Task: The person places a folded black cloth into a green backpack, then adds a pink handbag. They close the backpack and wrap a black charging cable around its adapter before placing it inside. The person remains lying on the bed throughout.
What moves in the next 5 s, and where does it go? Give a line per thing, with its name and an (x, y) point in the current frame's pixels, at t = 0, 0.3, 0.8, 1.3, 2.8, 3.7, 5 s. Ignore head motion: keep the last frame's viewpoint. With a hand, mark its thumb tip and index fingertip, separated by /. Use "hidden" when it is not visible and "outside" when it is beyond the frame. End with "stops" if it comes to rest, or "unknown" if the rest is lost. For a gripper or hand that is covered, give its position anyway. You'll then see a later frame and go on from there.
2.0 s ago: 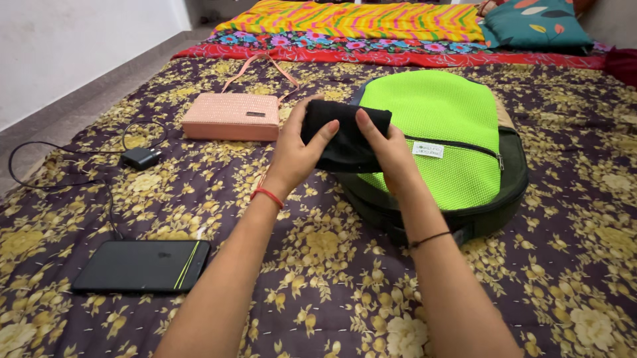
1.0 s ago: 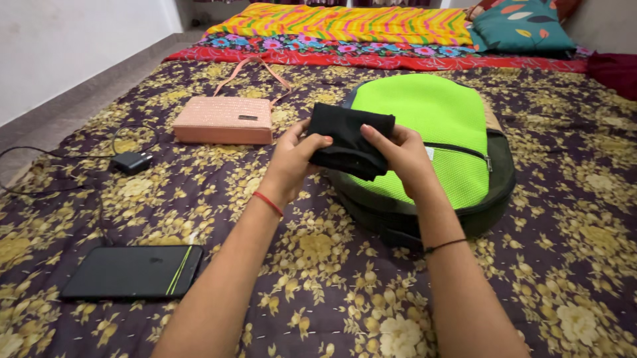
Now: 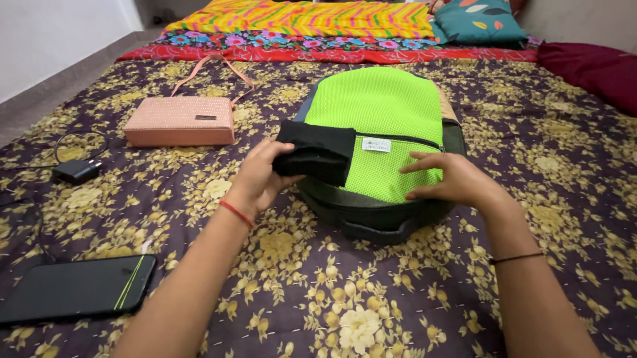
folded black cloth: (316, 152) (320, 158) (322, 157) (328, 151) (337, 185) (340, 190) (341, 191)
left hand: (286, 145)/(288, 142) (288, 147)/(291, 146) (289, 146)/(294, 144) (296, 149)/(304, 147) (313, 170)/(319, 165) (323, 194)/(327, 174) (302, 207)/(305, 199)
right hand: (411, 199)/(402, 171) (415, 209)/(413, 195) (414, 184)/(416, 178) (422, 151)/(431, 142) (442, 117)/(452, 91) (426, 124)/(445, 100) (444, 112)/(459, 108)

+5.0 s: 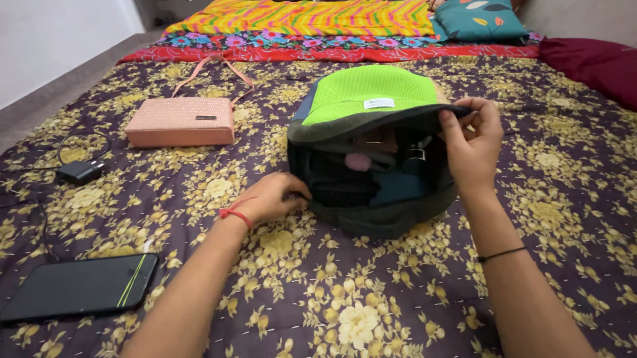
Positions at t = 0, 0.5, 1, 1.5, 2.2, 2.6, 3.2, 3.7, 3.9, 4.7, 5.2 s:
left hand: (303, 205)/(306, 197) (305, 202)/(304, 196) (319, 171)/(317, 136) (323, 176)/(324, 140) (313, 164)/(320, 141) (313, 173)/(320, 149) (315, 186)/(315, 156) (311, 164)/(303, 138) (278, 151)/(271, 138) (209, 141)/(205, 144) (207, 129)/(211, 136)
right hand: (444, 110)/(458, 106) (438, 117)/(453, 114) (413, 153)/(447, 124) (414, 144)/(447, 131) (434, 149)/(446, 141) (441, 160)/(438, 147) (409, 204)/(437, 180) (363, 185)/(368, 155) (334, 197)/(336, 164) (231, 188)/(233, 161) (235, 194)/(241, 171)

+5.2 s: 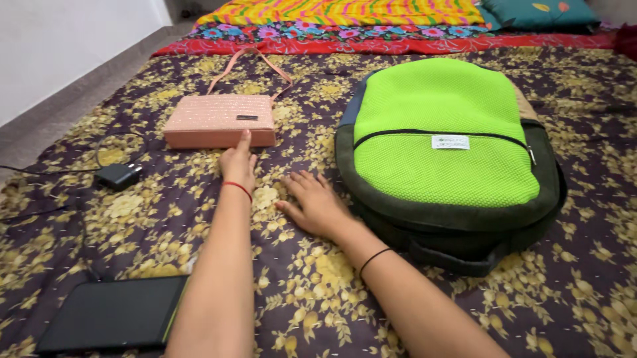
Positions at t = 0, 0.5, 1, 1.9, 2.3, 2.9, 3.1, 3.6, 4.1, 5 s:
pink handbag: (221, 120) (224, 120) (230, 120) (260, 116) (309, 117) (315, 118) (330, 120) (381, 110) (385, 140) (387, 139)
left hand: (246, 131)/(248, 138) (249, 119)/(233, 136) (249, 122)/(235, 130) (265, 149)/(272, 143) (302, 171)/(298, 138) (286, 148)/(273, 112) (266, 116)/(280, 110) (291, 129)/(296, 99) (281, 118)/(305, 97) (280, 113)/(302, 102)
right hand: (279, 205)/(284, 178) (278, 206)/(284, 181) (279, 209)/(284, 181) (285, 175)/(301, 134) (350, 163)/(382, 113) (354, 154)/(374, 104) (369, 138)/(390, 93) (409, 139)/(432, 86) (409, 149)/(417, 110) (441, 100)/(429, 97)

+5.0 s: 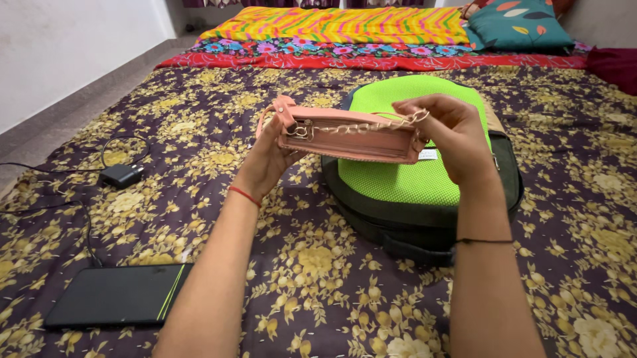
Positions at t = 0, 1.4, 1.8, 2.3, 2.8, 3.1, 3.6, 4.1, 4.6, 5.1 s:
pink handbag: (347, 134) (342, 143) (347, 127) (365, 134) (361, 129) (341, 107) (348, 109) (363, 117) (402, 110) (389, 116)
left hand: (272, 119)/(293, 110) (280, 118)/(282, 103) (261, 92)/(292, 104) (310, 124)/(296, 98) (305, 98)/(303, 95) (282, 86)/(278, 90) (329, 96)/(295, 87) (316, 108)/(332, 89) (369, 131)/(376, 101) (344, 129)/(310, 90)
right hand: (411, 109)/(401, 107) (394, 194)/(392, 114) (399, 156)/(404, 106) (434, 116)/(433, 90) (430, 103)/(417, 93) (407, 119)/(416, 87) (321, 142)/(395, 86) (346, 102)/(395, 85) (408, 99)/(410, 94) (457, 116)/(434, 91)

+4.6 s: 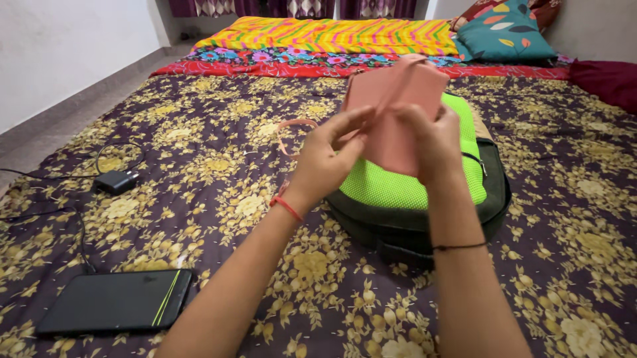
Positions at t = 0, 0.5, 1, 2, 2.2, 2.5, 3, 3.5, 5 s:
pink handbag: (395, 117) (383, 122) (405, 105) (385, 150) (377, 173) (374, 172) (379, 148) (382, 132) (380, 138)
left hand: (363, 137)/(371, 108) (340, 134)/(306, 97) (359, 187)/(312, 109) (315, 161)/(316, 158) (300, 150)/(291, 156) (291, 133)/(284, 123) (294, 121)/(301, 120) (326, 120)/(306, 85) (326, 131)/(327, 106)
right hand: (402, 106)/(403, 102) (448, 123)/(426, 99) (467, 116)/(450, 87) (475, 137)/(460, 90) (459, 145)/(427, 112) (452, 143)/(422, 119) (457, 133)/(428, 110) (462, 125)/(447, 87) (424, 227)/(420, 169)

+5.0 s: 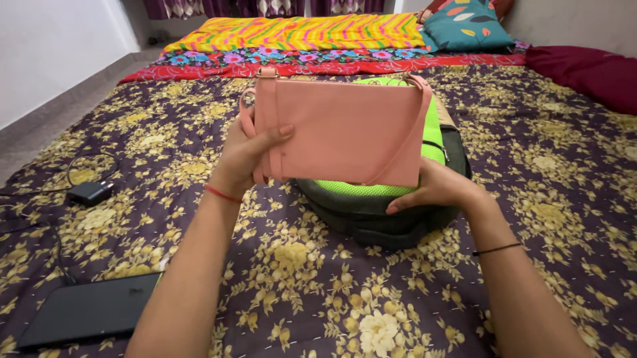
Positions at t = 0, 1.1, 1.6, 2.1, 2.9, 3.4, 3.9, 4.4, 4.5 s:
green backpack: (379, 164) (383, 163) (385, 161) (387, 161) (390, 164) (389, 160) (392, 161) (380, 162) (383, 160)
pink handbag: (340, 132) (323, 208) (322, 196) (316, 170) (360, 158) (344, 162) (357, 156) (348, 157) (350, 159)
left hand: (288, 130)/(289, 106) (280, 196)/(285, 163) (276, 192)/(276, 139) (277, 187)/(260, 111) (316, 188)/(307, 136) (330, 184)/(340, 165) (344, 158)/(354, 137) (334, 157)/(344, 137) (336, 159)/(345, 143)
right hand: (391, 213)/(385, 159) (388, 207)/(374, 169) (415, 143)/(433, 120) (425, 129)/(429, 101) (488, 91)/(426, 77) (483, 88)/(425, 74) (466, 120)/(442, 107) (429, 133)/(419, 115) (457, 107)/(426, 97)

